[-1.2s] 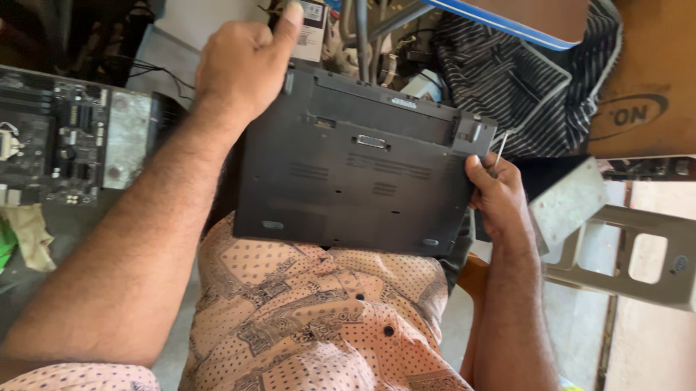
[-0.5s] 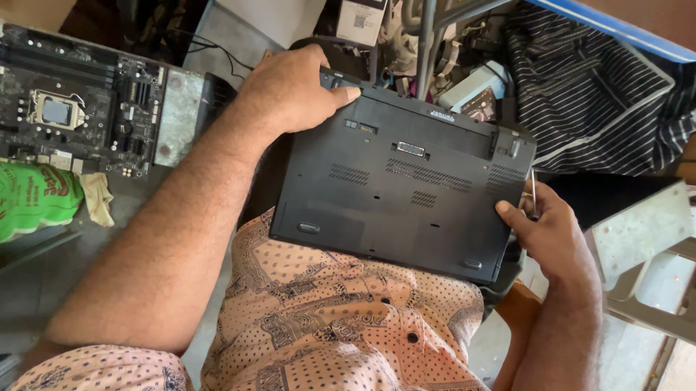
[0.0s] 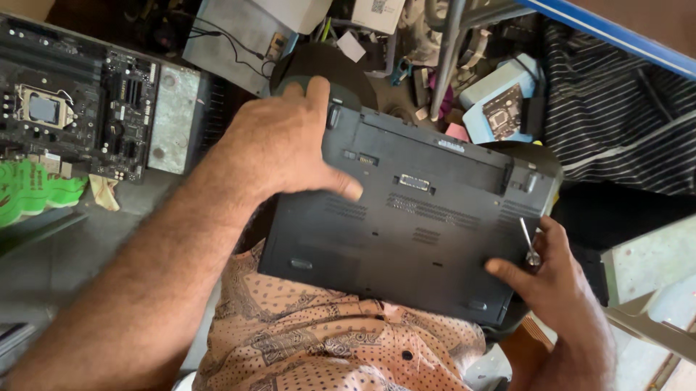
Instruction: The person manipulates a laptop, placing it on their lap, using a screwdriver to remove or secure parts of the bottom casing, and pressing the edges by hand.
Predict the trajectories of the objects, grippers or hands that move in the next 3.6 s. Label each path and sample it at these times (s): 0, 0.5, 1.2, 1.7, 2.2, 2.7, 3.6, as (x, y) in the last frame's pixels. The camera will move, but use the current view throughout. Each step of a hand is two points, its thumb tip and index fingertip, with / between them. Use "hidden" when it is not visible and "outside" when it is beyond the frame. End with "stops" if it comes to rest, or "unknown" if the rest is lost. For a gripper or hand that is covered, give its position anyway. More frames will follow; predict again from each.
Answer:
black laptop: (405, 215) (413, 205) (402, 223) (388, 224) (394, 218) (393, 212) (400, 221)
small screwdriver: (530, 245) (536, 235) (524, 247) (584, 230) (569, 228) (554, 180) (560, 191)
left hand: (352, 192)/(309, 90) (334, 209)/(311, 95) (334, 210)/(310, 100) (448, 269)/(455, 167) (443, 305)/(454, 208) (400, 306)/(466, 264) (417, 314)/(466, 276)
right hand: (493, 263)/(533, 213) (496, 261)/(548, 189) (486, 264)/(545, 215) (562, 222)/(556, 216) (543, 218)/(544, 206) (530, 178)/(526, 166) (529, 188)/(531, 182)

